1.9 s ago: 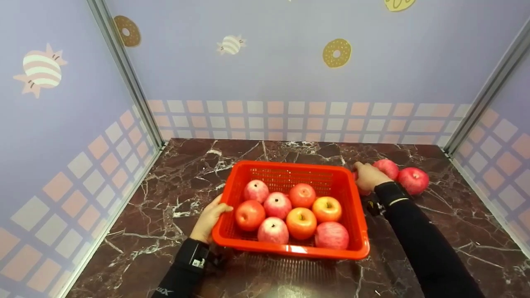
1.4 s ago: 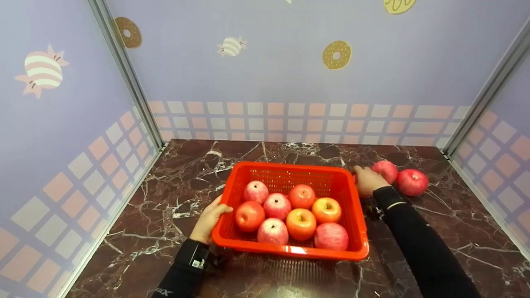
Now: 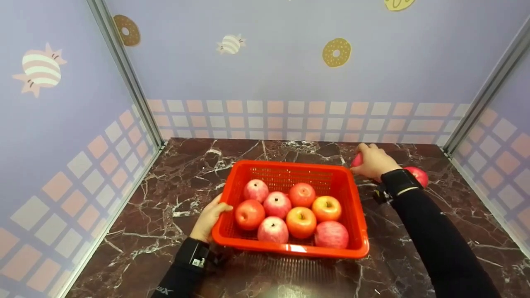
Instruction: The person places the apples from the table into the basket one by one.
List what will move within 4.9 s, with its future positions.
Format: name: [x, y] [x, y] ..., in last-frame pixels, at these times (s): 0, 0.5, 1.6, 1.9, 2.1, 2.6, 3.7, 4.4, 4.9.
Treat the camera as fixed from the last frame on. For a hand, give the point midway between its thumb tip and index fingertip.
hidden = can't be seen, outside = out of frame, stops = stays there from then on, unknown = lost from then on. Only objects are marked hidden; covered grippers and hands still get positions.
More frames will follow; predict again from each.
pink-red apple: [363, 162] [346, 157] [289, 175] [288, 177] stops
right hand: [351, 158] [333, 153] [277, 172] [274, 176] [273, 175] [273, 174] [281, 173] [291, 166] [312, 157]

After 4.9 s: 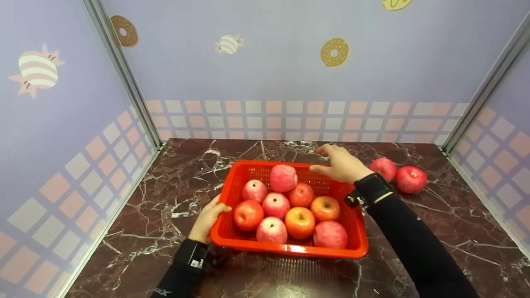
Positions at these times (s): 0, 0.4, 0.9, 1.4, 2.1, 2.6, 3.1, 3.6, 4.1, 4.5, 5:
large red apple: [410, 180] [410, 180] [410, 180] [410, 180] [408, 177] [411, 180] [416, 181] [414, 167] [399, 164] [388, 165] [371, 173]
right hand: [311, 157] [335, 149] [376, 149] [400, 159] [400, 168] [404, 171] [410, 171] [408, 158] [392, 153] [379, 155] [359, 165]

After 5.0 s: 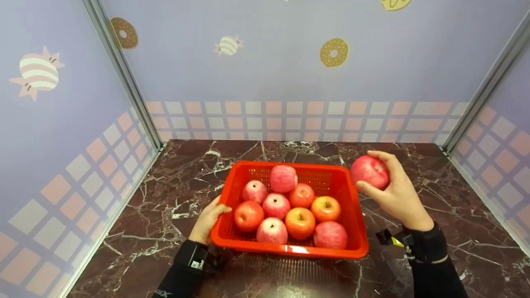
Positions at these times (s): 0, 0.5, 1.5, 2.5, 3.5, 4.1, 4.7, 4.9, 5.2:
large red apple: [370, 173] [339, 199] [307, 226] [295, 230] stops
right hand: [359, 165] [327, 194] [293, 223] [288, 223] [290, 223] [298, 218] [316, 202] [326, 190] [345, 175]

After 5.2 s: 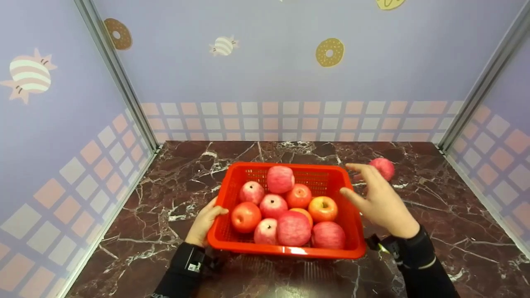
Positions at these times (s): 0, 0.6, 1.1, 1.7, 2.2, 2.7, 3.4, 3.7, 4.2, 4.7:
right hand: [342, 176] [374, 159] [384, 154] [373, 153] [369, 161] [369, 165] [372, 165] [373, 163] [372, 160] [374, 154]

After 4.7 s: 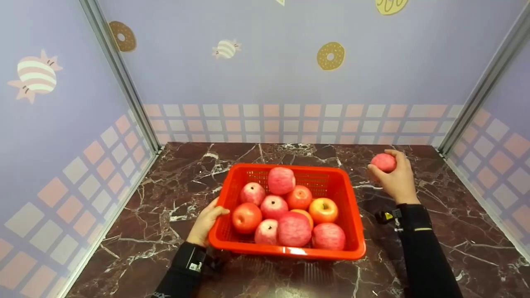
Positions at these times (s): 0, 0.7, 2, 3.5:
small pink-red apple: [383, 165] [371, 169] [333, 208] [333, 208]
right hand: [374, 156] [360, 163] [321, 204] unknown

